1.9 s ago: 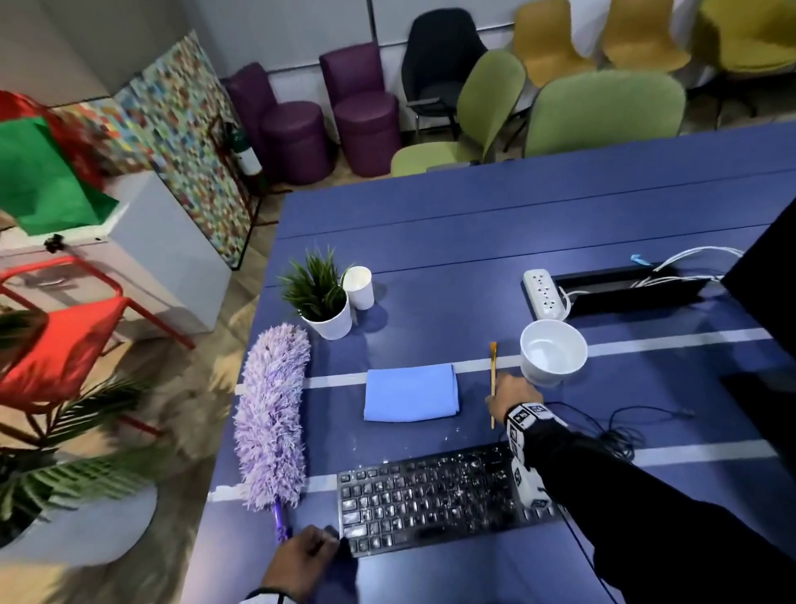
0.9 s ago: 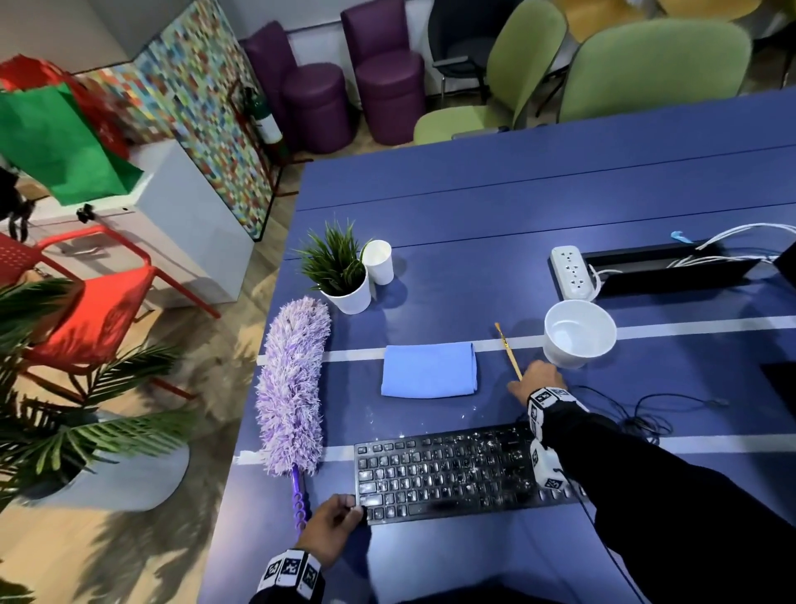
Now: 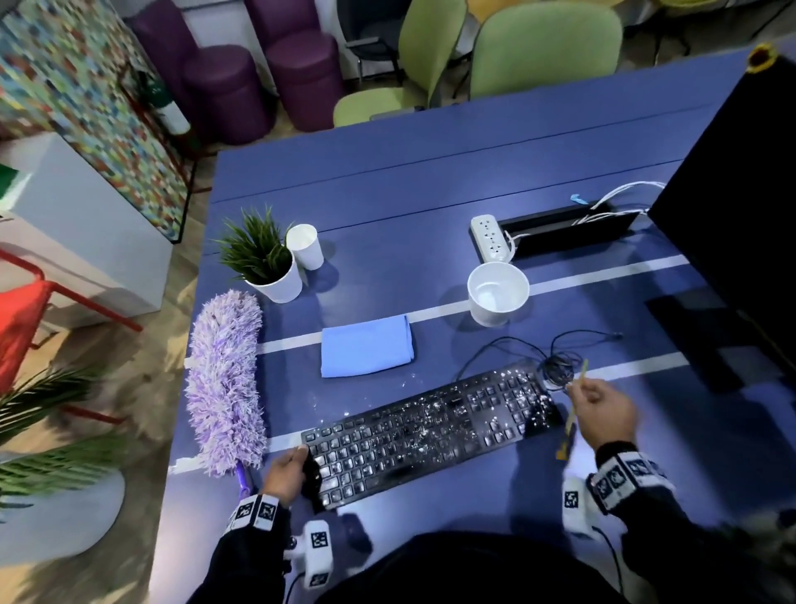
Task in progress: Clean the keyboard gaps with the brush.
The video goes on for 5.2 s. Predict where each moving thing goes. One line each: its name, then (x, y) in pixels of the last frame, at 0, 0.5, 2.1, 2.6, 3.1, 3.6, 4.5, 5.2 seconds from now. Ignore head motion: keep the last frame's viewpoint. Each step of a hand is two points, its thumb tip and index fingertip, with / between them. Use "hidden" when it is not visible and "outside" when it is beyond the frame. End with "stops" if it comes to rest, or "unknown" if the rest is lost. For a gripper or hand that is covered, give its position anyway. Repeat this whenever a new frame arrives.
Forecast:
black keyboard: (432, 432) (404, 432) (398, 433) stops
small wooden paintbrush: (573, 410) (568, 402) (559, 407) (554, 403) (556, 389) (551, 399) (558, 403) (540, 425)
left hand: (307, 449)/(313, 465) (274, 440)/(287, 453) (274, 425)/(272, 422) (263, 421)/(270, 427) (267, 424)/(271, 435) (256, 425)/(267, 430) (263, 427)/(272, 435) (272, 431)/(275, 434)
right hand: (571, 383)/(573, 393) (560, 397)/(560, 403) (548, 402)/(544, 421) (537, 399)/(533, 415) (539, 384)/(531, 391) (538, 396)/(532, 402) (545, 396)/(536, 408) (521, 424)/(515, 428)

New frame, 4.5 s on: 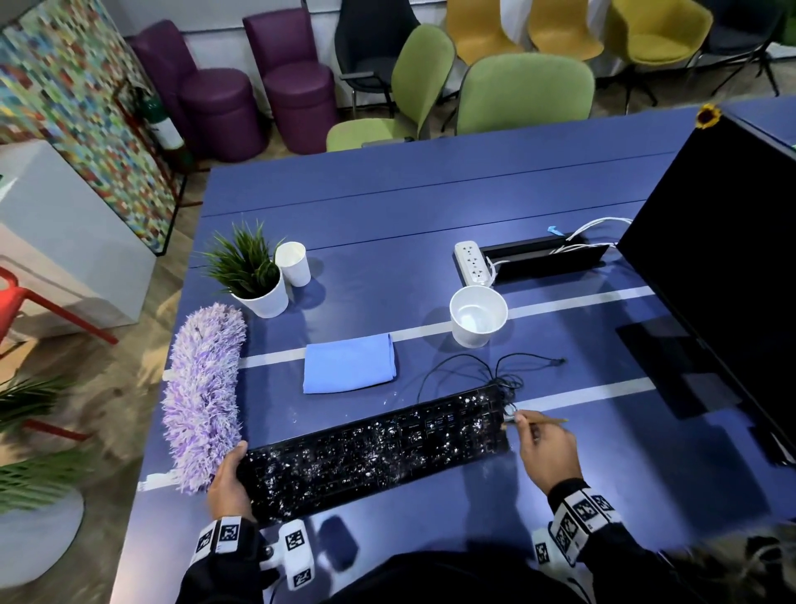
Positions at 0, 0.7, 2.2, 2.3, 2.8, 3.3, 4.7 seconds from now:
small wooden paintbrush: (532, 422) (515, 443) (524, 430) (531, 428) (502, 424) (509, 421) (496, 447)
right hand: (521, 415)/(512, 427) (498, 442)/(491, 447) (508, 421)/(501, 423) (514, 422)/(506, 426) (489, 419)/(481, 425) (490, 413)/(485, 417) (478, 447)/(471, 451)

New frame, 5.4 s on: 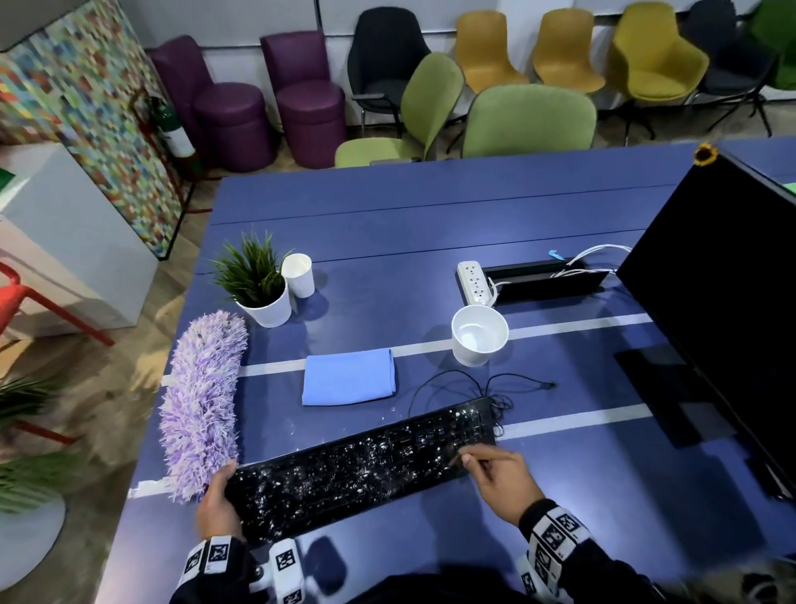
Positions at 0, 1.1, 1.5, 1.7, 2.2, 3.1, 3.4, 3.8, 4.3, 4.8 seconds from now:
small wooden paintbrush: (483, 457) (458, 461) (455, 464) (474, 448) (480, 443) (456, 465) (457, 458) (485, 451) (481, 445) (501, 427)
right hand: (467, 456)/(459, 465) (441, 455)/(434, 463) (435, 461)/(435, 470) (452, 440)/(452, 455) (464, 437)/(457, 446) (438, 455)/(433, 466) (439, 456)/(432, 465) (466, 444)/(460, 454) (467, 436)/(458, 445) (483, 417)/(475, 418)

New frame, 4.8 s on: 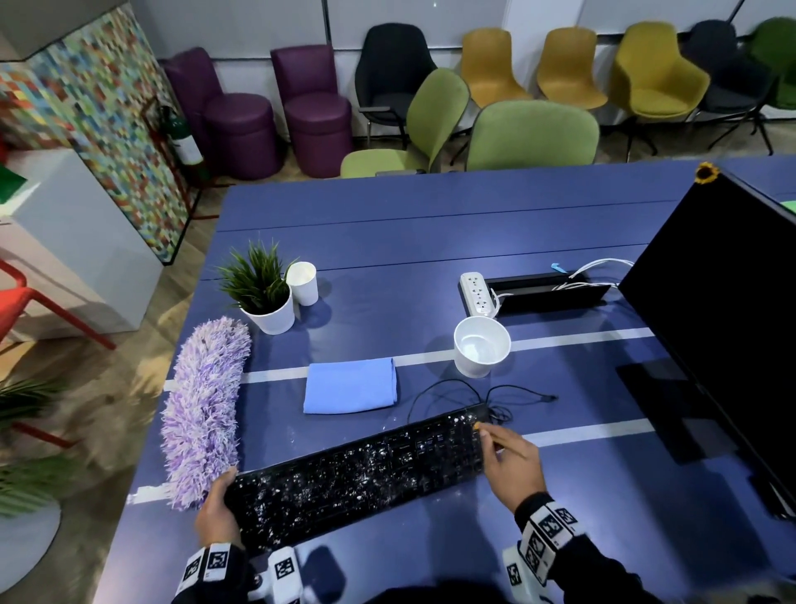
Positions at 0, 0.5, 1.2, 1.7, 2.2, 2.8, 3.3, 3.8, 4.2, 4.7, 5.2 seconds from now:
small wooden paintbrush: (502, 440) (512, 428) (490, 425) (476, 438) (504, 420) (509, 415) (506, 424) (476, 456) (486, 459) (509, 444) (468, 461)
left hand: (242, 468)/(249, 477) (240, 471)/(244, 477) (235, 471)/(241, 474) (236, 470)/(244, 474) (233, 471)/(238, 475) (241, 469)/(246, 481) (230, 472)/(234, 468) (234, 470)/(240, 471) (240, 471)/(245, 474) (234, 470)/(241, 473) (226, 495)/(237, 473)
right hand: (484, 429)/(476, 430) (496, 419)/(487, 415) (474, 419)/(463, 419) (457, 429)/(449, 428) (489, 415)/(482, 414) (496, 406)/(485, 402) (490, 412)/(481, 413) (459, 448)/(451, 460) (469, 450)/(460, 450) (499, 438)/(491, 442) (450, 460)/(442, 463)

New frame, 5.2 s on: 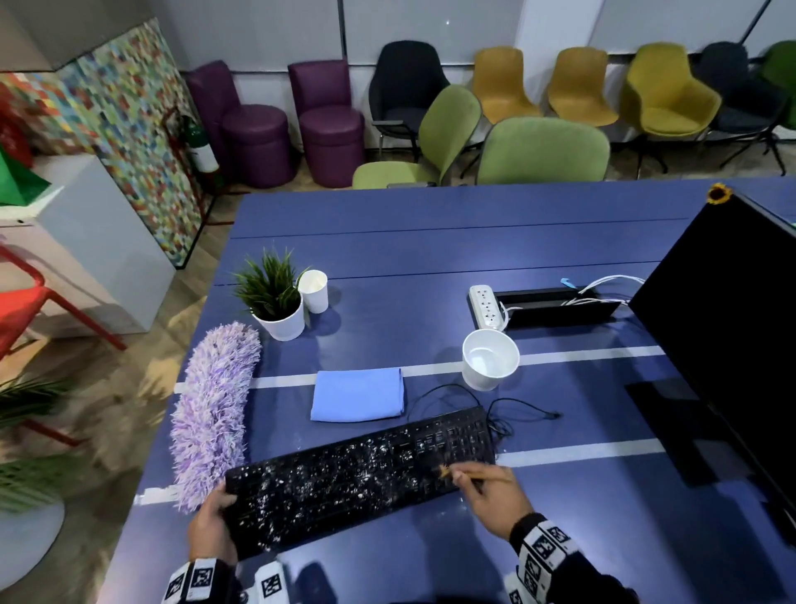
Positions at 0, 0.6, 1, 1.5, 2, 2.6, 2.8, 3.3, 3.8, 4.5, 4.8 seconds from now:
small wooden paintbrush: (475, 475) (487, 475) (468, 488) (450, 473) (469, 462) (447, 484) (441, 500) (427, 502) (430, 494) (424, 485) (421, 491)
left hand: (232, 499)/(243, 477) (241, 528)/(243, 479) (242, 523)/(237, 488) (241, 517)/(241, 476) (239, 529)/(238, 484) (240, 525)/(244, 485) stops
right hand: (457, 473)/(449, 476) (472, 475)/(462, 472) (450, 483)/(445, 481) (435, 469)/(427, 467) (455, 451)/(446, 447) (433, 470)/(425, 461) (427, 490)/(416, 483) (415, 493)/(405, 490) (414, 486)/(404, 477) (406, 474)/(401, 468) (406, 479)/(403, 473)

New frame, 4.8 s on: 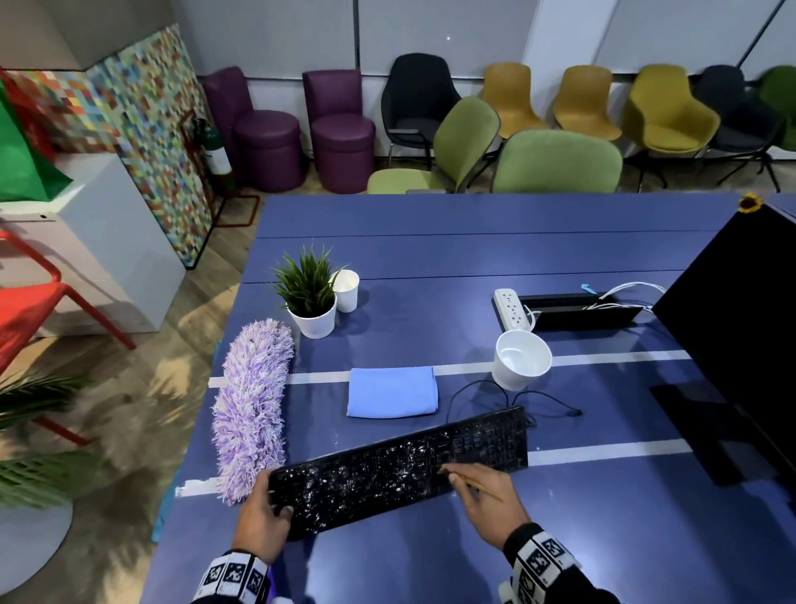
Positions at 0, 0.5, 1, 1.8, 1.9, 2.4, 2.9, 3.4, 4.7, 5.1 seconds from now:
small wooden paintbrush: (471, 482) (470, 465) (476, 449) (460, 484) (475, 474) (460, 476) (485, 472) (484, 475) (509, 466) (483, 468)
right hand: (458, 469)/(449, 465) (457, 456)/(447, 449) (459, 439)/(448, 430) (444, 474)/(433, 467) (458, 467)/(448, 462) (442, 464)/(436, 457) (469, 461)/(460, 453) (466, 465)/(459, 466) (493, 460)/(484, 459) (469, 460)/(458, 456)

